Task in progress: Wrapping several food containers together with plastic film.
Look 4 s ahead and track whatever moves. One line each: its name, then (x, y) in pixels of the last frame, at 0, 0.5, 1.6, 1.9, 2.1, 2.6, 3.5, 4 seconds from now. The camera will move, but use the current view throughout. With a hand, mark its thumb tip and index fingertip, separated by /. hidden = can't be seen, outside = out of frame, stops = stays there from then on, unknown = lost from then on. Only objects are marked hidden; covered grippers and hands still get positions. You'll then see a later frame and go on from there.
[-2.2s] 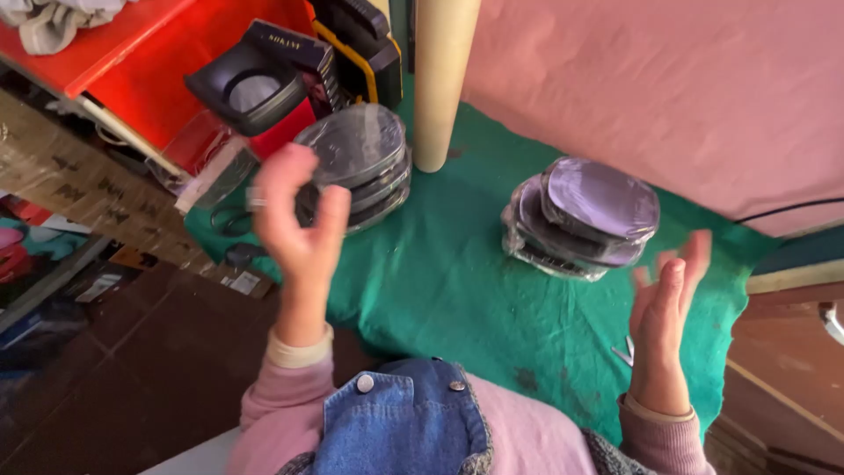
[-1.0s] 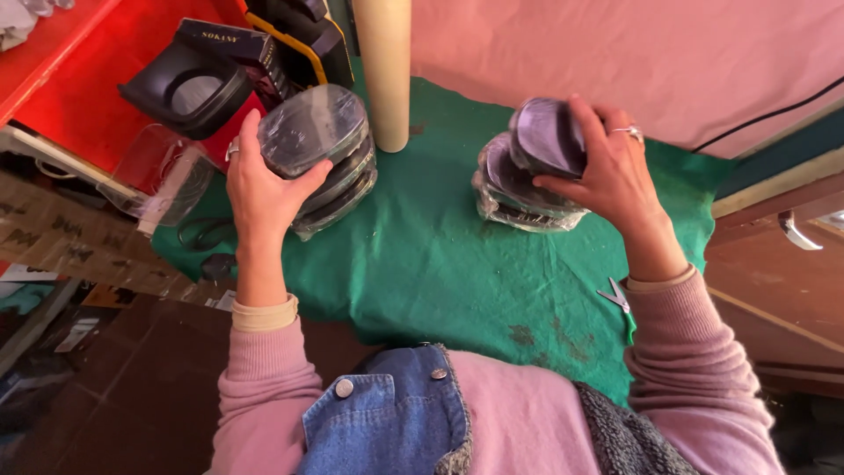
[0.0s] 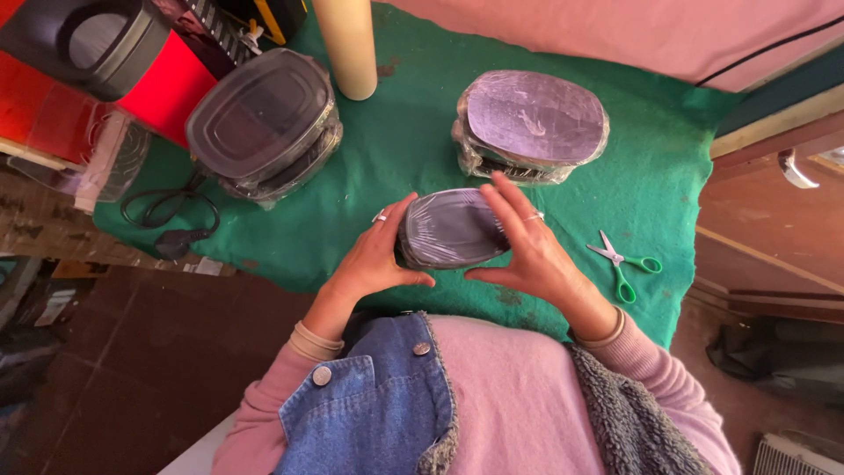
large wrapped container with purple lid: (259, 116) (259, 116) (329, 144) (338, 166) (344, 160) (484, 136) (549, 90) (571, 79)
medium wrapped food container: (287, 175) (287, 175) (287, 175) (287, 175) (287, 175) (287, 175) (287, 175) (364, 164)
left hand: (433, 286)/(414, 193) (241, 184)/(157, 170) (279, 178)/(278, 146) (292, 186)/(282, 142) (294, 168)/(283, 127) (339, 198)/(326, 114) (332, 196)/(276, 126) (337, 184)/(314, 124)
right hand: (471, 281)/(480, 189) (508, 286)/(549, 164) (403, 123)/(409, 94) (407, 145)/(411, 87) (410, 146)/(401, 108) (561, 100)/(541, 71) (631, 100)/(625, 73) (657, 93)/(651, 65)

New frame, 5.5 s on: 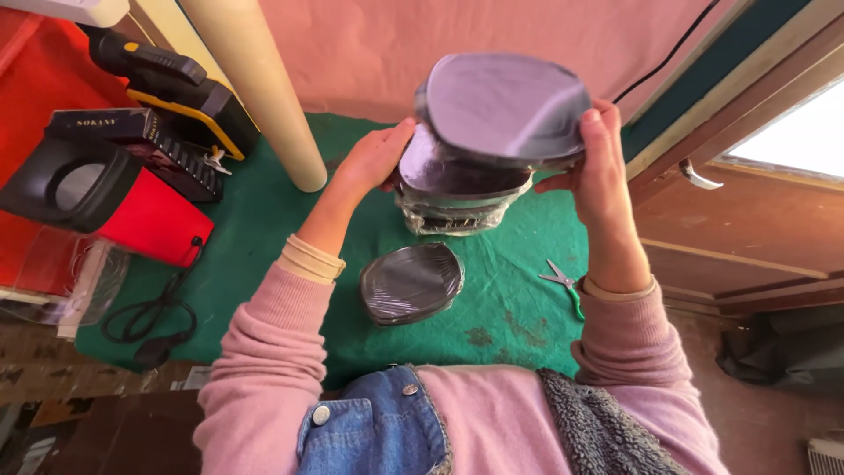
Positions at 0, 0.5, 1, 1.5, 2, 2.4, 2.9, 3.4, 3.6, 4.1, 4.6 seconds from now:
small wrapped food container: (411, 282) (411, 282) (411, 282) (411, 282) (411, 282) (411, 282) (400, 272) (371, 262) (340, 255) (327, 243) (427, 111)
large wrapped container with purple lid: (505, 111) (473, 124) (484, 120) (480, 118) (448, 120) (426, 132) stops
medium wrapped food container: (455, 172) (462, 183) (462, 183) (460, 176) (434, 183) (421, 188) stops
pair of stacked wrapped containers: (456, 211) (456, 211) (456, 211) (452, 208) (427, 213) (404, 215) stops
left hand: (411, 118)/(415, 159) (389, 161)/(395, 92) (342, 153)/(365, 124) (371, 156)/(412, 150) (346, 168)/(379, 160) (397, 323)/(348, 220) (410, 317)/(378, 236) (374, 313)/(341, 229) (346, 306)/(304, 227) (337, 295)/(280, 213) (405, 141)/(391, 104)
right hand: (597, 111)/(580, 99) (556, 115)/(554, 104) (592, 143)/(573, 113) (545, 160)/(501, 155) (518, 160)/(477, 156) (560, 190)/(608, 89) (456, 198)/(482, 95) (473, 197)/(522, 87) (473, 196)/(525, 84) (470, 194)/(517, 81) (471, 204)/(523, 89)

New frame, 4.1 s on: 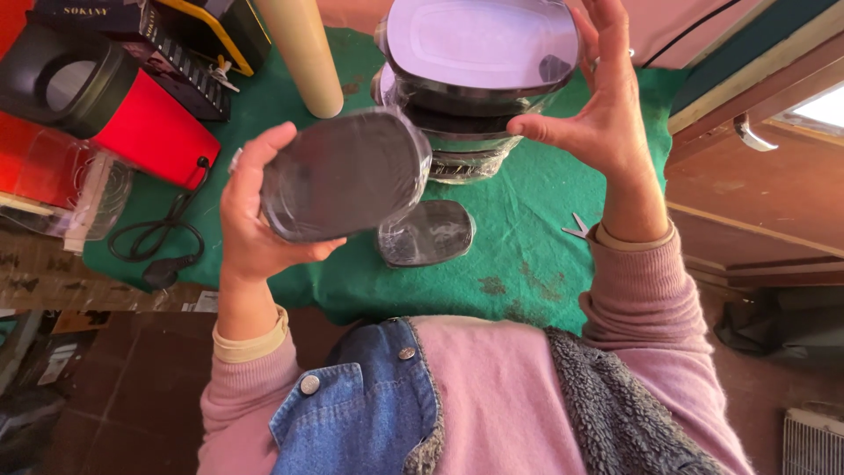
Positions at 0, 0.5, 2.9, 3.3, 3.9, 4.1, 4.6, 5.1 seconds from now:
small wrapped food container: (426, 234) (426, 234) hidden hidden outside outside outside (407, 67)
small wrapped food container: (346, 175) (478, 21) (498, 64) (498, 64) (447, 2) outside outside (436, 82)
large wrapped container with purple lid: (480, 47) (480, 47) (480, 47) (480, 47) (487, 44) (489, 44) (531, 19) (498, 82)
medium wrapped food container: (462, 120) (462, 120) (462, 120) (462, 120) (471, 105) (472, 105) (555, 77) (543, 99)
pair of stacked wrapped containers: (464, 153) (464, 153) (464, 153) (455, 153) (481, 149) (480, 150) (620, 118) (612, 116)
left hand: (349, 237)/(289, 134) (448, 58)/(433, 9) unknown
right hand: (511, 135)/outside (511, 148)/(601, 4) (594, 133)/(645, 37) (465, 203)/(501, 129) (468, 174)/(501, 118) (468, 183)/(490, 121) (617, 149)/(606, 90) (641, 93)/(619, 103)

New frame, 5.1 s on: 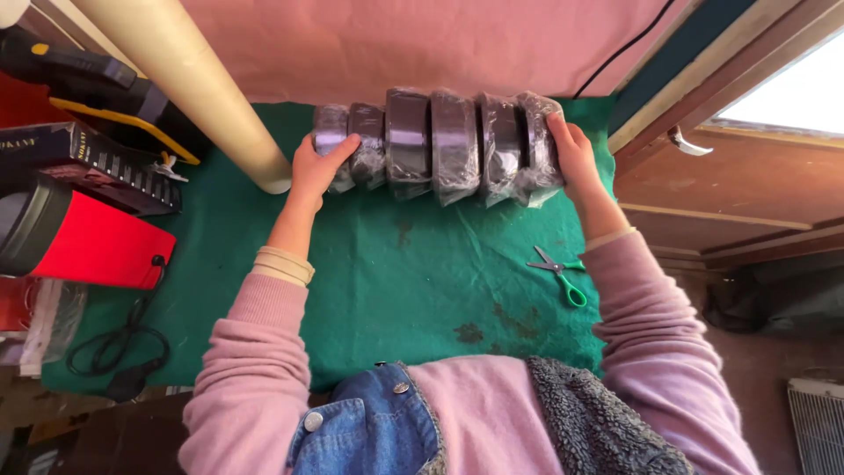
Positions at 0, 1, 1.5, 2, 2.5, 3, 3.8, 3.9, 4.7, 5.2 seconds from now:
small wrapped food container: (331, 142) (343, 123) (321, 145) (321, 145) (321, 145) hidden hidden hidden hidden hidden
small wrapped food container: (368, 145) (379, 120) (355, 140) (355, 140) (355, 140) hidden hidden hidden hidden hidden
large wrapped container with purple lid: (409, 141) (419, 116) (396, 176) stops
medium wrapped food container: (455, 145) (463, 118) (429, 181) stops
pair of stacked wrapped containers: (514, 149) (522, 125) (487, 179) stops
roll of plastic film: (191, 82) (191, 82) (191, 82) (232, 196) (259, 275) (352, 290) (372, 300) (371, 300) (368, 303) (359, 299)
left hand: (355, 140)/(339, 132) (352, 102)/(344, 103) (324, 176)/(275, 156) unknown
right hand: (552, 116)/(540, 126) (579, 92)/(564, 93) (632, 130)/(636, 106) (536, 230)/(533, 188) (521, 294)/(513, 260) (520, 311)/(516, 297) (519, 312)/(523, 301) (518, 314)/(523, 301) (517, 316)/(521, 301) (493, 313)/(494, 282)

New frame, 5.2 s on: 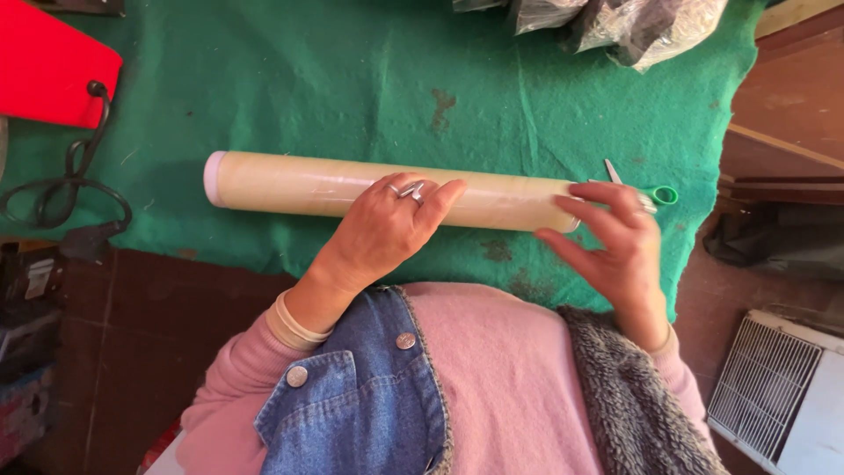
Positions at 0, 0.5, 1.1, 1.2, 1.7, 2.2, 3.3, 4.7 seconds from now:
roll of plastic film: (393, 193) (382, 202) (402, 204) (408, 203) (409, 211) (401, 200) (396, 196) (396, 206)
left hand: (430, 207)/(456, 176) (430, 220)/(443, 201) (313, 222)/(299, 170) (313, 223)/(304, 176) (289, 231)/(293, 174) (312, 210)/(310, 194) (313, 193)/(307, 193) (302, 210)/(299, 201)
right hand: (543, 232)/(561, 197) (452, 227)/(448, 209) (467, 210)/(466, 205) (473, 209)/(472, 202) (479, 227)/(481, 222) (472, 220)/(473, 212) (475, 221)/(476, 215) (364, 221)/(355, 181)

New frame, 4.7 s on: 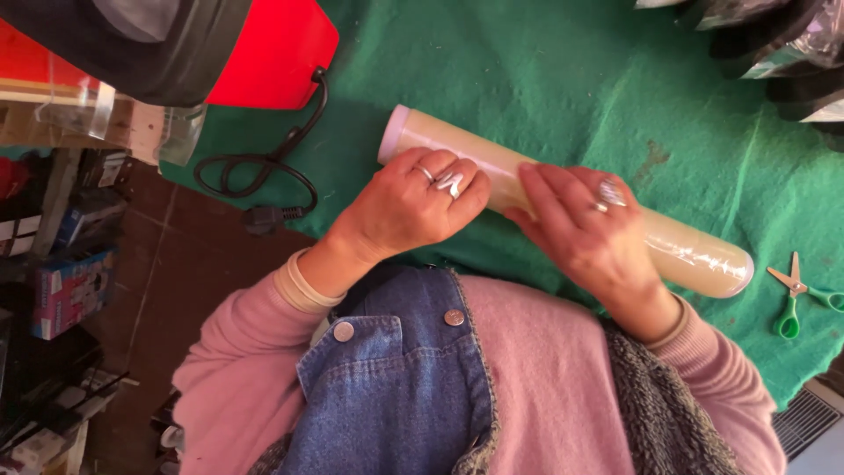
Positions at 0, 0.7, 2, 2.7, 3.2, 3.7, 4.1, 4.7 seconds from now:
roll of plastic film: (564, 205) (564, 205) (574, 204) (551, 190) (545, 177) (543, 182) stops
left hand: (466, 187)/(468, 177) (428, 165)/(433, 163) (479, 184)/(482, 173) (442, 161)/(446, 155) (448, 161)/(454, 155) (529, 198)/(546, 171) (584, 208)/(595, 203) (604, 207)/(610, 206)
right hand: (518, 210)/(529, 170) (514, 205)/(504, 185) (660, 269)/(740, 189) (657, 267)/(698, 226) (613, 226)/(627, 207) (615, 229)/(616, 211) (642, 239)/(637, 207) (667, 239)/(664, 215)

